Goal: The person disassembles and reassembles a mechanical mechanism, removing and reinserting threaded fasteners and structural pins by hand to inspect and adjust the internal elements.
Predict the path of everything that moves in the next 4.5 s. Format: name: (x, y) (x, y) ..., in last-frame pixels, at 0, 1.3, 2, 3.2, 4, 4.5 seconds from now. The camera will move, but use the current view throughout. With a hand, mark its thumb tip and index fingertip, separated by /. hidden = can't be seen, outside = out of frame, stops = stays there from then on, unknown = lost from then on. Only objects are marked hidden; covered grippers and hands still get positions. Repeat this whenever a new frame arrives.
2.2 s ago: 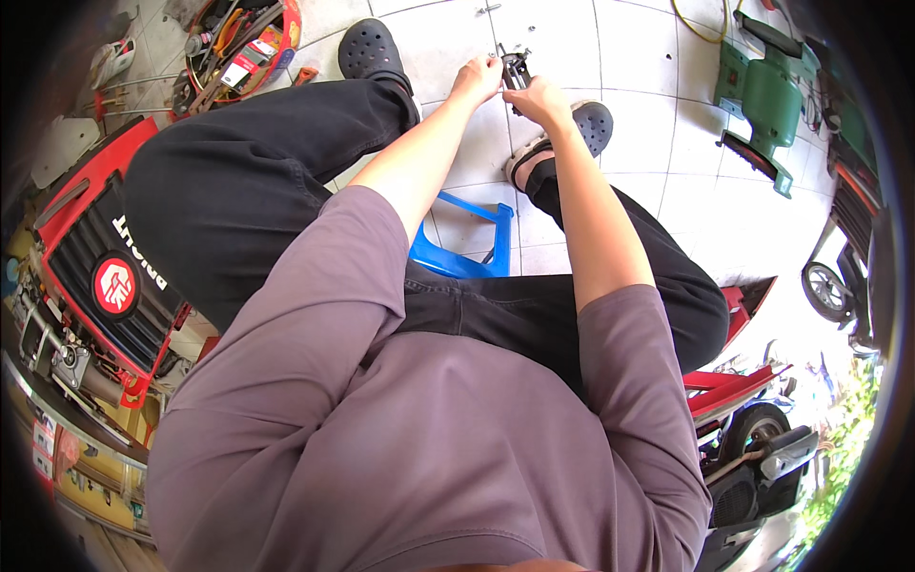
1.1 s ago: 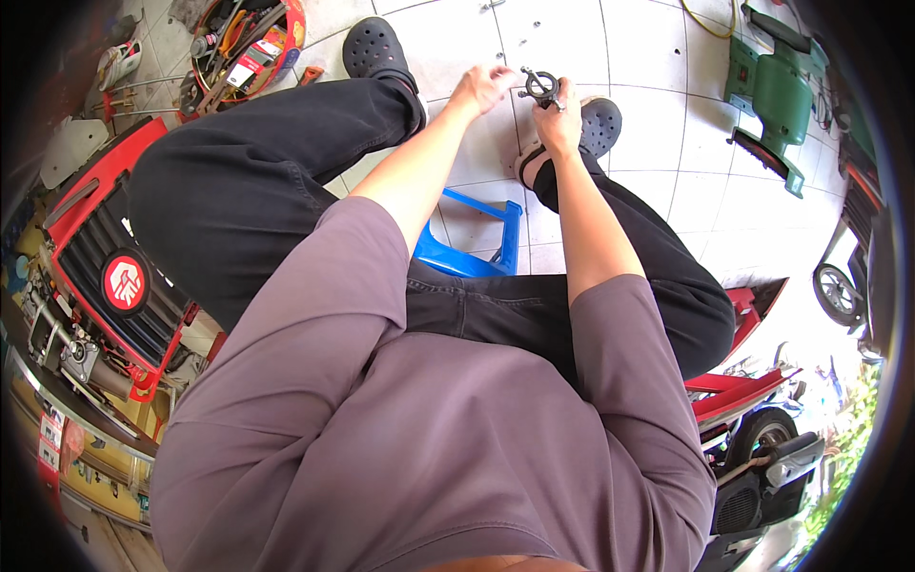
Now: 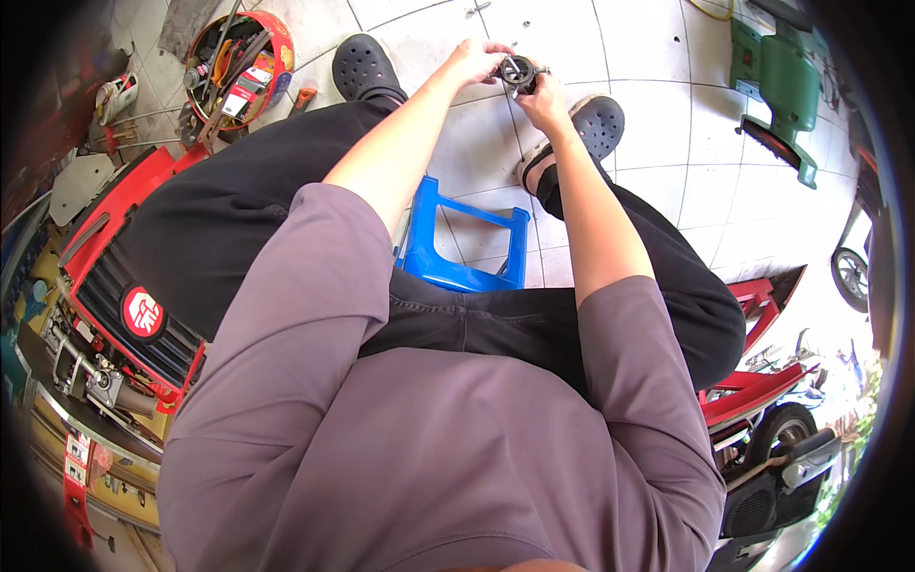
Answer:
metal ring puller tool with sprocket and bolts: (519, 71) (536, 78) (541, 82) (512, 83) (539, 99) (551, 81)
left hand: (504, 54)/(512, 54) (520, 64)/(525, 64) (539, 93)/(538, 83) (506, 94)/(498, 91) (535, 122)/(538, 117) (539, 90)/(541, 85)
right hand: (516, 93)/(522, 64) (545, 98)/(550, 94) (539, 100)/(543, 97) (510, 102)/(512, 97) (569, 101)/(563, 94) (570, 91)/(568, 85)

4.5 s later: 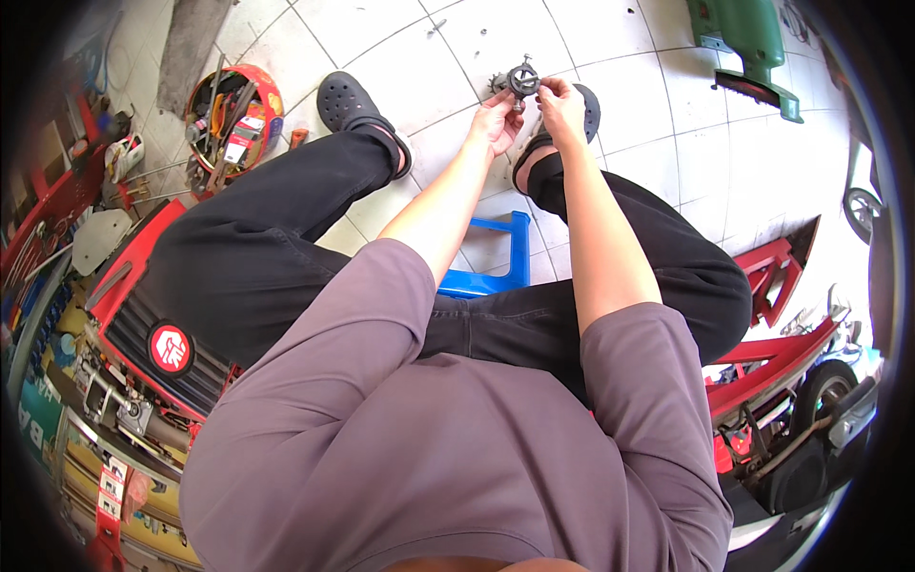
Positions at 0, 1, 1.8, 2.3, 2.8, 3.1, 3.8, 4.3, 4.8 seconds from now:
metal ring puller tool with sprocket and bolts: (520, 82) (498, 51) outside (344, 274) (398, 370) (398, 351) (412, 332) (414, 318) (405, 305)
left hand: (511, 92)/(511, 87) (494, 61)/(493, 60) outside (339, 270)/(351, 265) (379, 383)/(384, 367) (377, 367)/(392, 352) (392, 359)/(403, 341) (380, 349)/(399, 306) (363, 313)/(392, 314)
right hand: (539, 87)/(538, 82) (513, 66)/(515, 61) outside (431, 355)/(423, 378) (427, 424)/(442, 449) (432, 404)/(437, 428) (447, 380)/(446, 398) (456, 373)/(430, 389) (443, 356)/(427, 353)

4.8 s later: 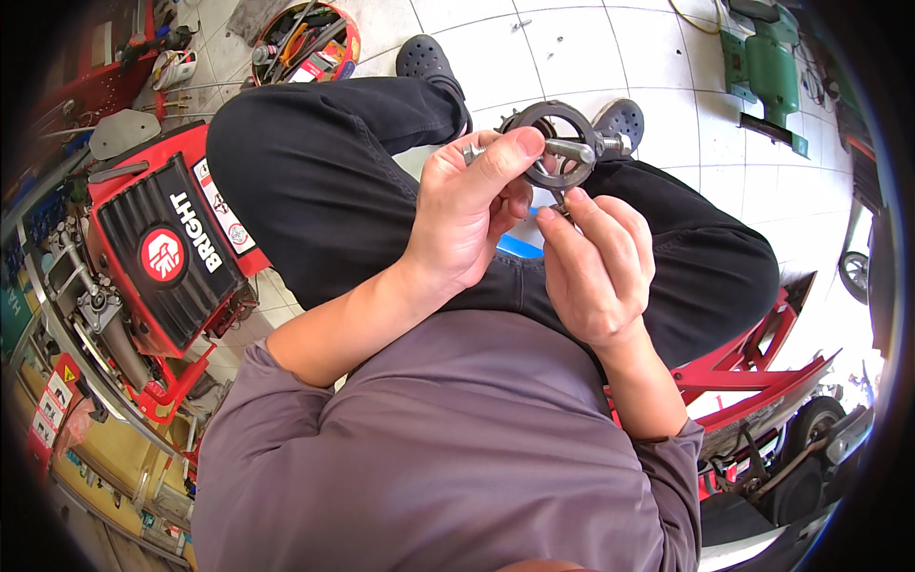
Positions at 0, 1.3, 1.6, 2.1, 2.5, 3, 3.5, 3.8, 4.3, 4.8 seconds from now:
metal ring puller tool with sprocket and bolts: (549, 146) (525, 171) (522, 186) (515, 169) (512, 158) (510, 163) (510, 167) (505, 158) (511, 163) (513, 169)
left hand: (521, 128)/(527, 159) (514, 184)/(529, 186) (512, 197)/(517, 203) (514, 185)/(521, 190) (508, 193)/(522, 184) (507, 197)/(519, 186) (503, 198)/(519, 187) (499, 188)/(508, 176) (507, 188)/(515, 177) (510, 193)/(518, 183)
right hand: (550, 236)/(554, 206) (562, 219)/(574, 222) (561, 221)/(572, 232) (553, 204)/(565, 199) (554, 202)/(560, 180) (556, 203)/(564, 201) (547, 210)/(557, 197) (544, 207)/(557, 184) (543, 202)/(553, 202) (535, 222)/(559, 186)

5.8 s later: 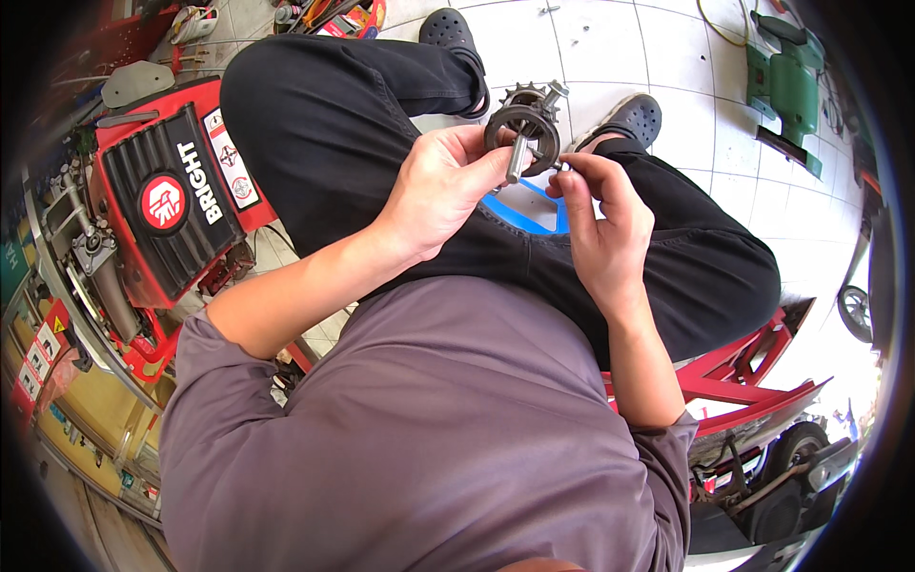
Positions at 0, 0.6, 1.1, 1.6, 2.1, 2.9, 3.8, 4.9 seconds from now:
metal ring puller tool with sprocket and bolts: (523, 133) (525, 140) (522, 141) (521, 138) (521, 141) (541, 115) (603, 27) (596, 42)
left hand: (525, 152)/(533, 149) (517, 159)/(533, 158) (522, 164)/(530, 150) (519, 162)/(529, 152) (523, 165)/(529, 154) (543, 134)/(551, 138) (612, 40)/(615, 57) (602, 63)/(595, 73)
right hand: (560, 182)/(567, 163) (562, 176)/(565, 174) (549, 190)/(555, 186) (545, 189)/(563, 172) (549, 185)/(561, 175) (574, 160)/(592, 141) (637, 80)/(662, 63) (621, 92)/(643, 78)

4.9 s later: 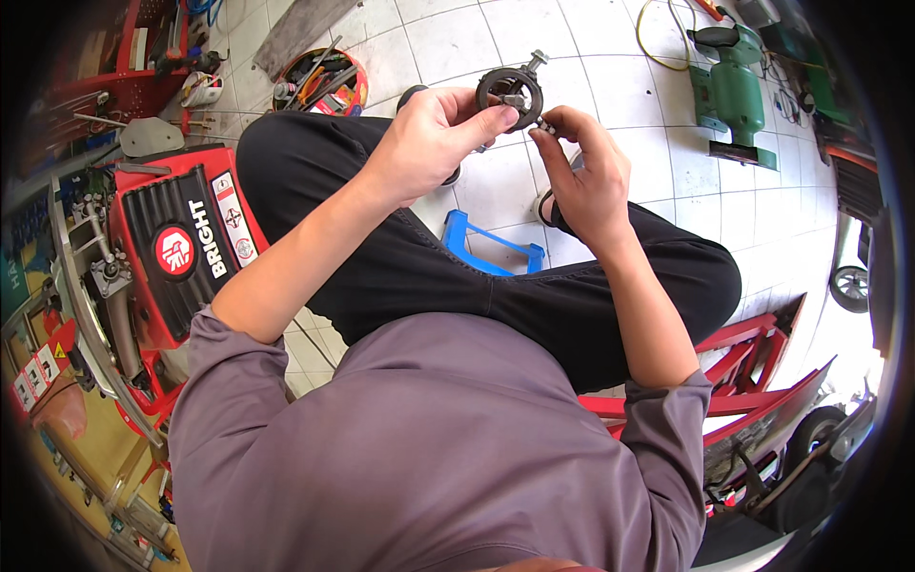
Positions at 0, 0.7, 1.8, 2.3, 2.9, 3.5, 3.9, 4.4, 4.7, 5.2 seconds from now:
metal ring puller tool with sprocket and bolts: (509, 99) (539, 105) (522, 123) (489, 113) (511, 124) (506, 118) (515, 126) (519, 124) (526, 118) (539, 136)
left hand: (511, 113)/(513, 124) (540, 120)/(541, 131) (517, 128)/(522, 145) (477, 121)/(497, 133) (501, 128)/(517, 145) (499, 125)/(514, 141) (501, 133)/(517, 140) (507, 131)/(523, 143) (518, 139)/(525, 144) (490, 184)/(506, 70)
right hand: (536, 134)/(550, 118) (532, 143)/(568, 92) (528, 151)/(545, 119) (534, 149)/(541, 125) (532, 164)/(546, 134) (535, 161)/(555, 142) (532, 163)/(553, 143) (527, 160)/(554, 120) (524, 151)/(550, 122) (533, 163)/(557, 129)

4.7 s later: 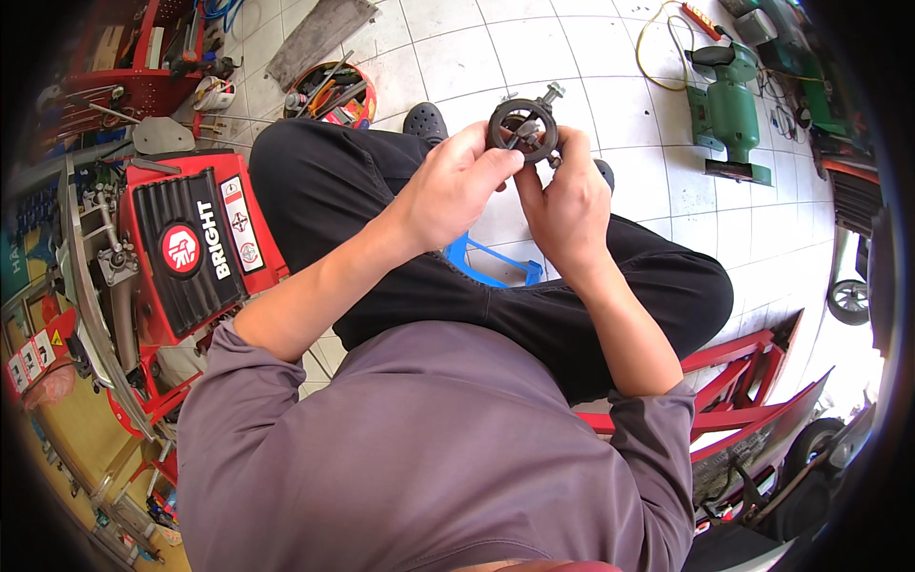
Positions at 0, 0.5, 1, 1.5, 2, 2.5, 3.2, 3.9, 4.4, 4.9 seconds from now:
metal ring puller tool with sprocket and bolts: (523, 132) (535, 149) (509, 162) (521, 171) (547, 124) (543, 121) (528, 126) (525, 122) (523, 122) (551, 117)
left hand: (515, 150)/(522, 156) (489, 191)/(505, 86) (489, 175)/(510, 120) (487, 196)/(511, 131) (530, 242)/(516, 193) (509, 206)/(504, 131) (500, 181)/(528, 134) (509, 170)/(529, 139) (511, 170)/(525, 144) (486, 174)/(461, 99)
right hand: (521, 163)/(546, 136) (529, 173)/(552, 142) (514, 188)/(537, 154) (522, 183)/(543, 151) (548, 147)/(566, 126) (534, 150)/(559, 124) (531, 158)/(556, 127) (528, 156)/(553, 128) (526, 155)/(553, 129) (548, 142)/(571, 120)

